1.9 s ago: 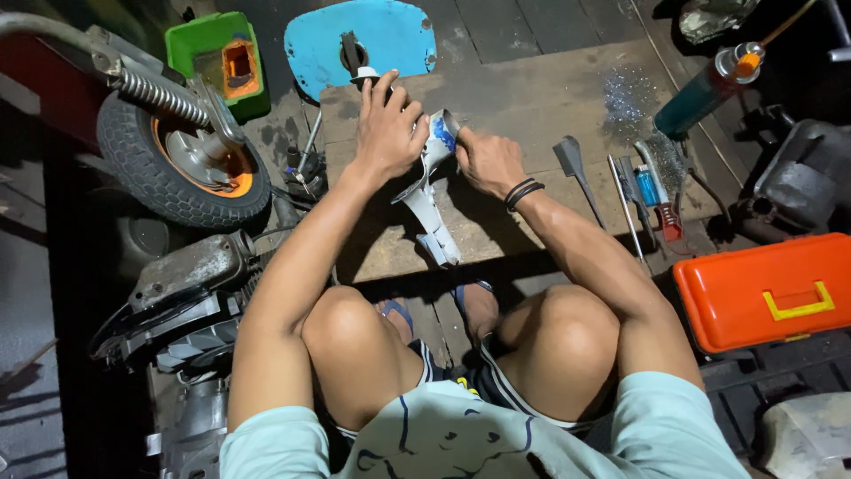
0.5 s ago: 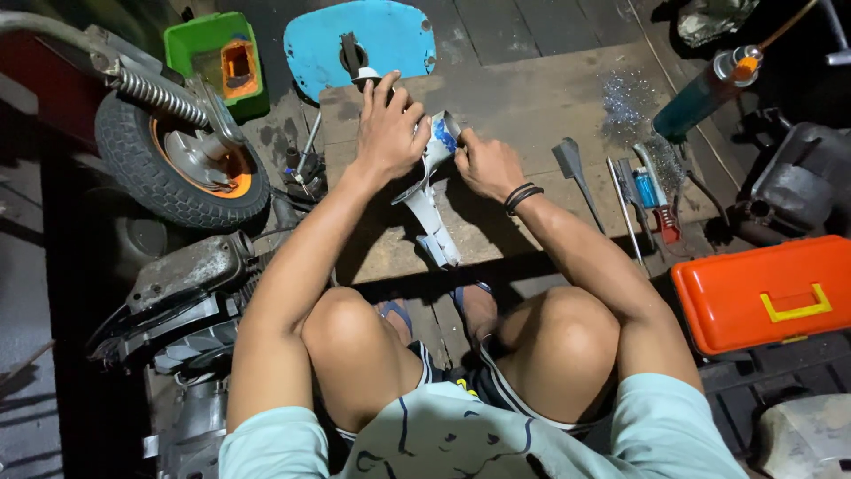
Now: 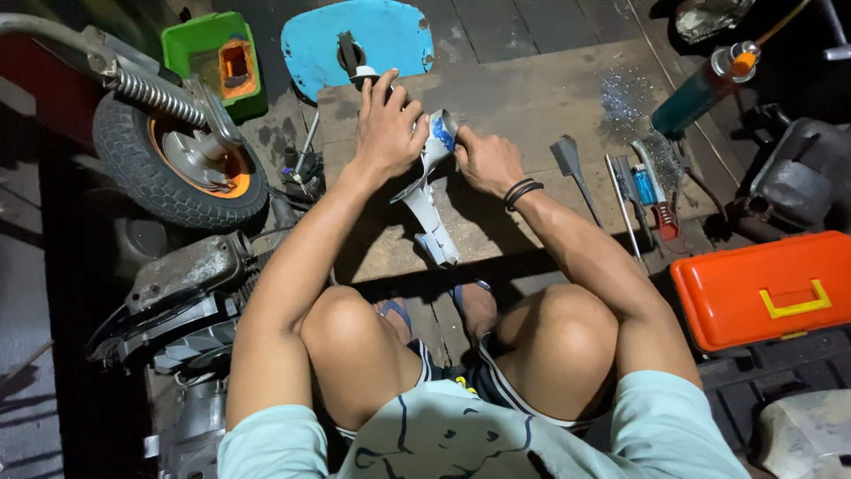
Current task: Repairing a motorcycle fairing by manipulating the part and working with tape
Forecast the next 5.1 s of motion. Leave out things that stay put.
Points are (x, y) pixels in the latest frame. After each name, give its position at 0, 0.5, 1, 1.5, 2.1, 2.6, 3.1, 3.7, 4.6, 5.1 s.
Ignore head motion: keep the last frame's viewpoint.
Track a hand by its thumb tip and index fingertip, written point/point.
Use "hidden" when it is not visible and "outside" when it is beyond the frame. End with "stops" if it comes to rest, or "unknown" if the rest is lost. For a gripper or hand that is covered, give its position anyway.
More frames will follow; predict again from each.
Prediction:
left hand: (426, 116)/(415, 120) (427, 117)/(415, 120) (430, 117)/(416, 59) (433, 118)/(427, 63) (434, 118)/(437, 72) (430, 119)/(431, 104) (430, 120)/(430, 105) (433, 120)/(432, 106) (448, 117)/(446, 105) (449, 118)/(446, 104)

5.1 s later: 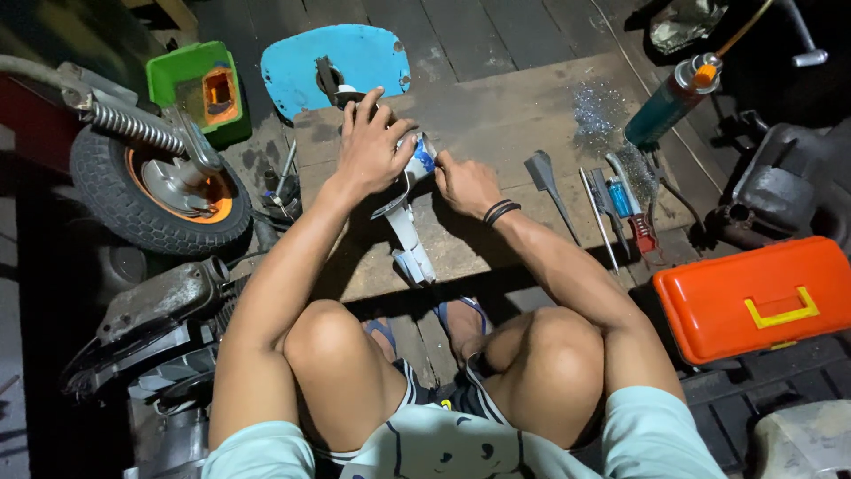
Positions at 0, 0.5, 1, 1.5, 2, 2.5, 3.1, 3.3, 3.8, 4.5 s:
white plastic motorcycle fairing with blue patch: (407, 186) (407, 187) (404, 187) (402, 189) (396, 192) (394, 191) (396, 191) (397, 191) (394, 191) (389, 193)
left hand: (414, 138)/(412, 124) (414, 138)/(412, 125) (409, 139)/(409, 127) (405, 142)/(404, 134) (397, 147)/(396, 137) (394, 142)/(393, 133) (398, 144)/(396, 136) (397, 143)/(395, 137) (393, 145)/(390, 139) (387, 144)/(386, 138)
right hand: (437, 170)/(444, 165) (435, 170)/(444, 164) (434, 171)/(442, 166) (432, 174)/(440, 169) (430, 176)/(434, 165) (430, 173)/(425, 147) (430, 173)/(436, 165) (432, 172)/(437, 165) (428, 174)/(434, 165) (417, 174)/(424, 163)

